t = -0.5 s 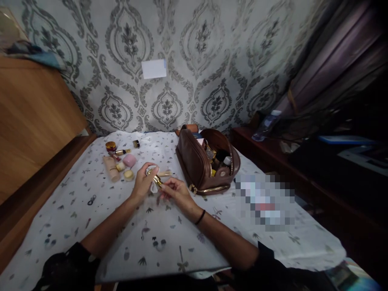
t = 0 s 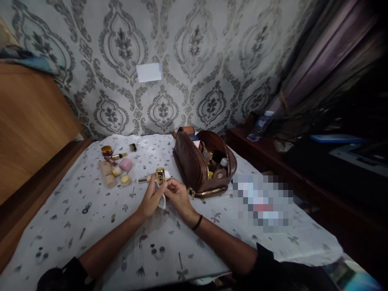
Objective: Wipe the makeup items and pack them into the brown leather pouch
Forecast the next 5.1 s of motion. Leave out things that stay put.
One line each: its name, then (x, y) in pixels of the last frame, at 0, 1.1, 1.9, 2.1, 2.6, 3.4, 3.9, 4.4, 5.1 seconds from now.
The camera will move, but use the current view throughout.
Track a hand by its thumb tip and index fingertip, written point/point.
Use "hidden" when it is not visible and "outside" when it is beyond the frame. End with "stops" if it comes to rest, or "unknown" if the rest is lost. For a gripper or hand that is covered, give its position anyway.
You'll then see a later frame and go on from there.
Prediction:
small gold cosmetic bottle: (161, 178) (208, 184) (221, 151) (215, 151) (200, 154) (200, 153) (207, 151) hidden hidden
slim gold and black cosmetic tube: (119, 156) (119, 156) (119, 156) (119, 156) (119, 156) (119, 156) (119, 156) (119, 156) (123, 148)
white wiping tissue: (162, 200) (192, 210) (203, 168) hidden hidden hidden (193, 172) (140, 178) (135, 158)
left hand: (166, 181)/(164, 175) (206, 193)/(202, 197) (199, 169)/(213, 157) (192, 172)/(204, 159) unknown
right hand: (159, 188)/(165, 190) (210, 190)/(208, 186) (215, 153)/(221, 154) (207, 150)/(213, 155) (202, 161)/(199, 156) (204, 157)/(198, 152) (213, 151)/(213, 156) (221, 187)/(214, 187) (167, 194)/(164, 200)

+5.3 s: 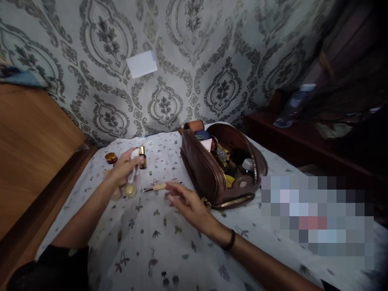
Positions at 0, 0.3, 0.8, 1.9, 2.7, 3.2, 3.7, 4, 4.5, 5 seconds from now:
slim gold and black cosmetic tube: (142, 157) (174, 187) (168, 193) (168, 204) (170, 207) (171, 209) (165, 194) (167, 198) (168, 201) (169, 206)
white wiping tissue: (134, 162) (160, 206) (166, 202) (161, 212) (161, 220) (161, 215) (158, 195) (172, 215) (165, 210) (168, 223)
left hand: (144, 157)/(143, 153) (168, 183)/(170, 188) (172, 204)/(165, 173) (162, 193)/(156, 208) (162, 205)/(166, 197) (160, 197)/(162, 201) (147, 185)/(157, 178) (173, 204)/(175, 191) (174, 207)/(173, 199) (170, 208)/(170, 210)
right hand: (168, 197)/(163, 186) (169, 198)/(169, 193) (168, 205)/(169, 208) (173, 208)/(164, 200) (172, 200)/(165, 213) (169, 204)/(170, 212) (167, 208)/(168, 205) (164, 214)/(172, 208) (173, 199)/(173, 199) (167, 211)/(165, 204)

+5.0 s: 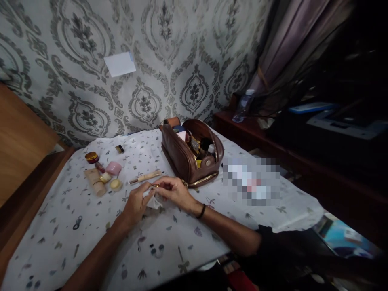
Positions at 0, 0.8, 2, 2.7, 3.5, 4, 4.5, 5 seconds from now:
slim gold and black cosmetic tube: (154, 188) (173, 185) (187, 153) (186, 153) (186, 144) (190, 152) hidden hidden
white wiping tissue: (153, 202) (166, 189) (185, 167) (185, 169) (186, 168) (173, 174) (163, 197) (152, 206)
left hand: (155, 189)/(155, 193) (168, 173)/(166, 184) (181, 164)/(195, 149) (177, 166)/(193, 150) (180, 166)/(194, 150) (175, 172)/(177, 161) (159, 195)/(169, 186) (149, 203)/(157, 197)
right hand: (152, 189)/(151, 187) (174, 184)/(174, 188) (197, 149)/(198, 153) (197, 149)/(192, 152) (197, 150)/(214, 146) unknown

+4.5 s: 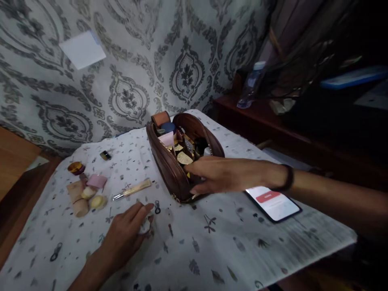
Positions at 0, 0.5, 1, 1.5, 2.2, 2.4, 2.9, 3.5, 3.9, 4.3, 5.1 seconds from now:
white wiping tissue: (145, 224) (136, 232) (117, 212) (115, 199) (113, 175) (113, 169) (112, 157) (133, 184) (134, 202) (138, 210) (123, 222)
slim beige tube with silver cap: (132, 189) (132, 189) (132, 189) (132, 189) (132, 189) (132, 189) (132, 189) (132, 189) (139, 197) (142, 203) (130, 218)
small jar with black lid: (105, 155) (105, 155) (105, 155) (105, 155) (107, 155) (108, 155) (115, 159) (119, 166) stops
left hand: (141, 220)/(153, 207) (133, 228)/(141, 220) (111, 220)/(120, 199) (106, 204)/(115, 183) (109, 156)/(110, 148) (113, 157)/(111, 152) (115, 160)/(115, 156) (132, 185)/(137, 177) (125, 205)/(139, 192) (131, 212)/(140, 201) (126, 222)/(130, 212)
right hand: (195, 195)/(198, 190) (196, 197)/(198, 194) (183, 167)/(189, 168) unknown

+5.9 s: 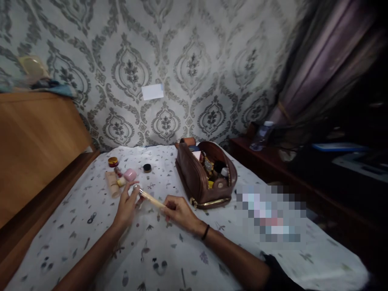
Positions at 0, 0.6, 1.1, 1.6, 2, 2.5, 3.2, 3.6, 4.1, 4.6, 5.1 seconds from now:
white wiping tissue: (135, 192) (160, 207) (162, 209) (165, 212) (165, 210) (166, 210) (166, 210) (166, 209) (152, 190) (151, 167) (160, 183)
slim beige tube with silver cap: (152, 200) (158, 186) (170, 190) (237, 158) (233, 170) (209, 165) (208, 166) hidden hidden hidden hidden
small jar with black lid: (147, 168) (147, 168) (147, 168) (147, 168) (147, 168) (147, 168) (147, 168) (147, 168) (147, 168) (154, 173) (164, 180)
left hand: (140, 184)/(139, 184) (165, 194)/(163, 191) (174, 206)/(170, 202) (174, 209)/(172, 210) (176, 209)/(172, 210) (176, 210)/(173, 210) (176, 210)/(173, 211) (175, 209)/(173, 209) (160, 188)/(160, 187) (151, 169)/(153, 161) (166, 182)/(166, 177)
right hand: (158, 208)/(165, 211) (163, 204)/(167, 206) (167, 195)/(166, 194) (243, 165)/(236, 164) (224, 171)/(236, 171) (214, 178)/(208, 177) (208, 171)/(207, 174) (210, 164)/(206, 167) (165, 208)/(163, 213) (163, 209)/(162, 212) (169, 192)/(166, 191)

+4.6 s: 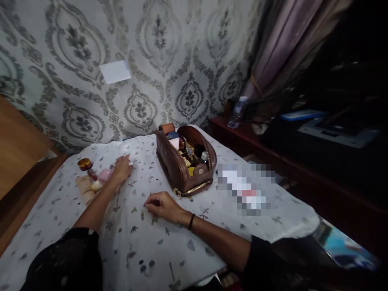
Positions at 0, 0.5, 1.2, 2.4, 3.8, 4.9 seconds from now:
white wiping tissue: (129, 162) (140, 180) (140, 198) (145, 202) (154, 207) (156, 211)
small jar with black lid: (134, 169) (143, 176) (147, 195) (151, 192) (191, 150) (193, 159)
left hand: (130, 164)/(131, 156) (145, 177)/(146, 171) (146, 192)/(152, 182) (155, 205)/(150, 184) (157, 200)/(162, 202) (158, 207)/(163, 204)
right hand: (145, 206)/(145, 210) (149, 188)/(147, 186) (149, 193)/(148, 190) (150, 193)/(148, 187) (188, 155)/(184, 145) (196, 163)/(192, 161)

